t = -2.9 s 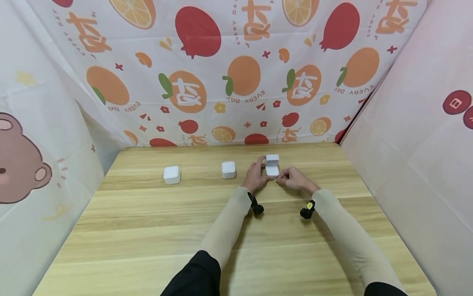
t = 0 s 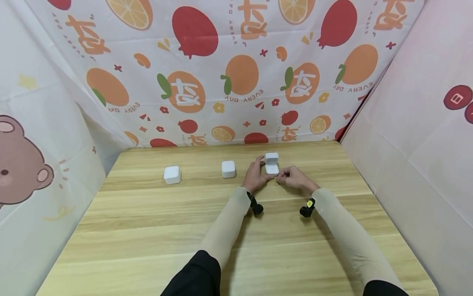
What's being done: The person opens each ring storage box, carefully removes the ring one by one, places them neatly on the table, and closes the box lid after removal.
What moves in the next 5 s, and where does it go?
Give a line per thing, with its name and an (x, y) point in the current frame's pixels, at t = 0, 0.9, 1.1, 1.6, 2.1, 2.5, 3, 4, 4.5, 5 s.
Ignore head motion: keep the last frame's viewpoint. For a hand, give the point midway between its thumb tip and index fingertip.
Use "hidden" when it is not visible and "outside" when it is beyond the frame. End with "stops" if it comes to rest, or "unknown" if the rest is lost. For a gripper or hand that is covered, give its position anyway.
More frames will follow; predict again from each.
left hand: (257, 166) (254, 167) (253, 167) (251, 165) (246, 158) (239, 156) (228, 155) (211, 159) (207, 162) (207, 166)
right hand: (267, 181) (268, 176) (270, 174) (272, 163) (268, 154) (263, 150) (254, 148) (237, 153) (232, 155) (227, 160)

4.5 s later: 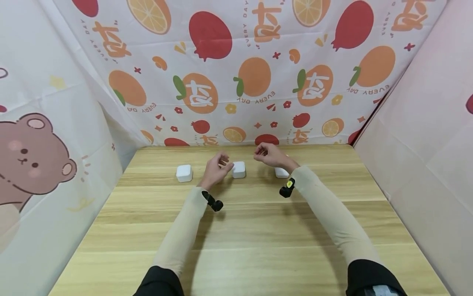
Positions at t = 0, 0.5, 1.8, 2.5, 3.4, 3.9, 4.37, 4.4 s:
left hand: (218, 161) (218, 166) (221, 170) (223, 171) stops
right hand: (243, 156) (238, 160) (234, 167) (231, 168) (228, 171) stops

